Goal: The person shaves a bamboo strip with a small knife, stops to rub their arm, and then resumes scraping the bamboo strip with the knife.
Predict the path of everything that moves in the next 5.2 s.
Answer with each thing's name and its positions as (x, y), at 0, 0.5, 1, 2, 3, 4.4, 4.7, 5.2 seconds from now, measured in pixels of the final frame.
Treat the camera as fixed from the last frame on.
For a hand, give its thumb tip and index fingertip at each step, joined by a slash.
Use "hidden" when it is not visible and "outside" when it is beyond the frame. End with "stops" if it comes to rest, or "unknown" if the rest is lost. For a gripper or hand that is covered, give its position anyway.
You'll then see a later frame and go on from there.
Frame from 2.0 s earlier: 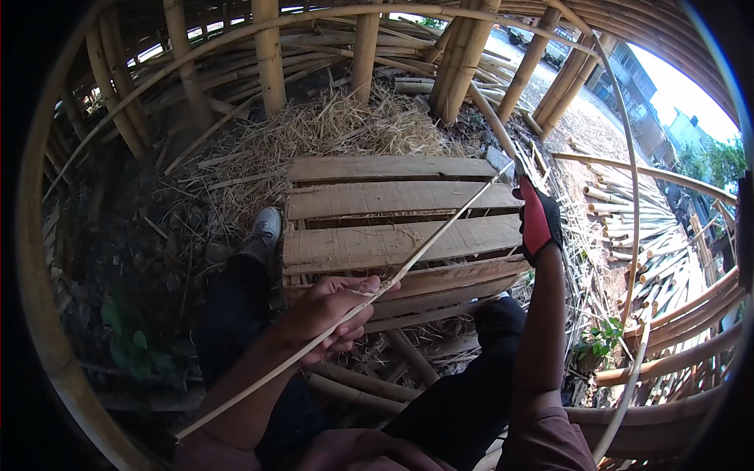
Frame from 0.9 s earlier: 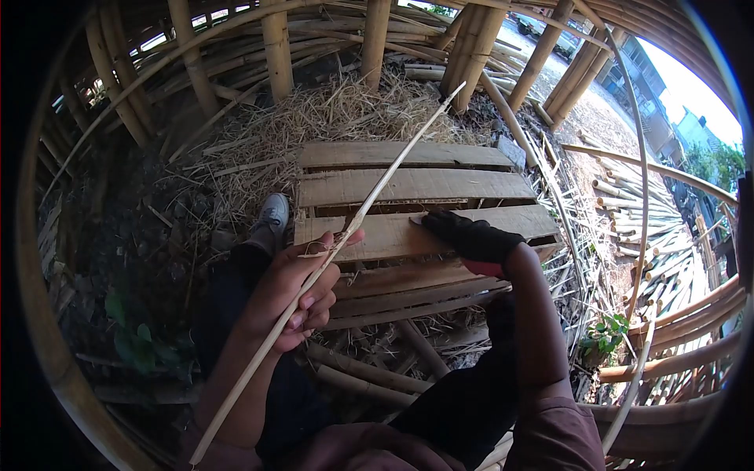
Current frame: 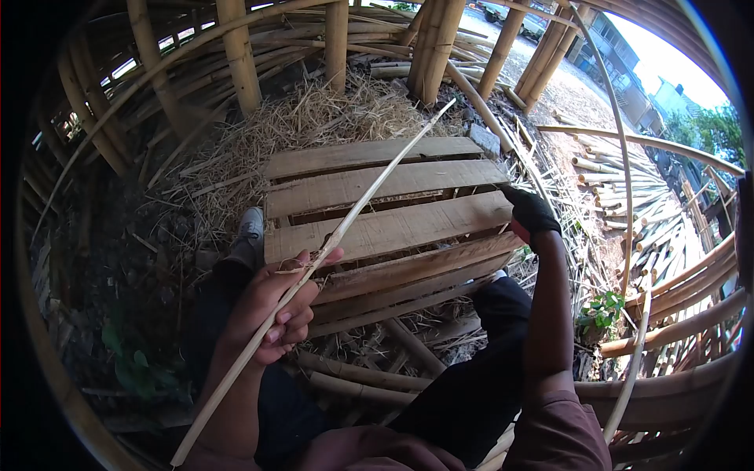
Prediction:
long thin bamboo strip: (320, 257) (336, 271) (331, 302) (354, 309) (362, 320) (354, 313) stops
small knife: hidden hidden (435, 191) (381, 263) (394, 281) (404, 257) (449, 191) (456, 190)
left hand: (297, 254)/(334, 252) (312, 265)/(357, 274) (316, 268)/(360, 296) (358, 293)/(386, 289) (375, 282)/(392, 304) (362, 283)/(366, 313) (358, 284)/(360, 313) (364, 286)/(362, 311)
right hand: (513, 197)/(501, 183) (470, 181)/(473, 173) (450, 205)/(439, 195) (395, 245)/(411, 258) (408, 265)/(411, 257) (420, 237)/(419, 219) (456, 180)/(460, 172) (462, 177)/(471, 179)

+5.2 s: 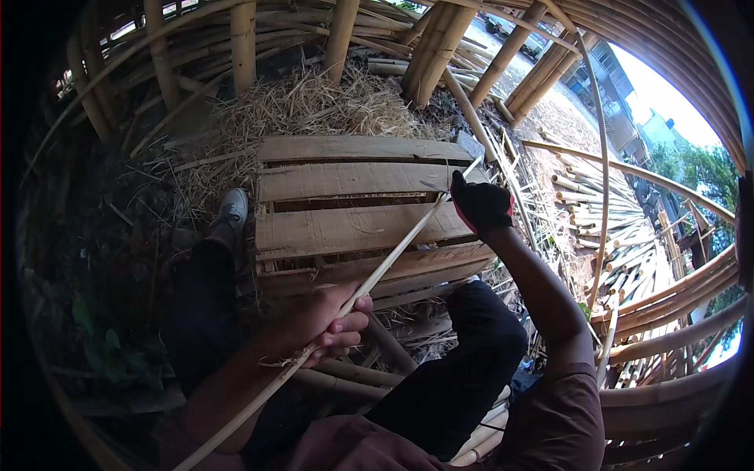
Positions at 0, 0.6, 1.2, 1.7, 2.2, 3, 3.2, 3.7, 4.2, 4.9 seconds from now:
long thin bamboo strip: (346, 307) (347, 306) (356, 316) (357, 317) (359, 316) (353, 314) (352, 313) (350, 316) (329, 302) (322, 277)
small knife: (447, 194) (447, 194) (455, 199) (457, 200) (456, 200) (483, 160) (481, 155) (462, 162) (489, 176) (461, 189)
left hand: (361, 279)/(359, 304) (354, 284)/(351, 311) (363, 292)/(361, 320) stops
right hand: (455, 182)/(462, 186) (460, 181)/(470, 199) (462, 209)/(464, 218) (464, 208)/(459, 219) (447, 208)/(453, 222) (474, 164)/(477, 174) (473, 155)/(481, 170) (446, 170)/(451, 177) (487, 178)/(482, 181) (454, 174)/(439, 195)

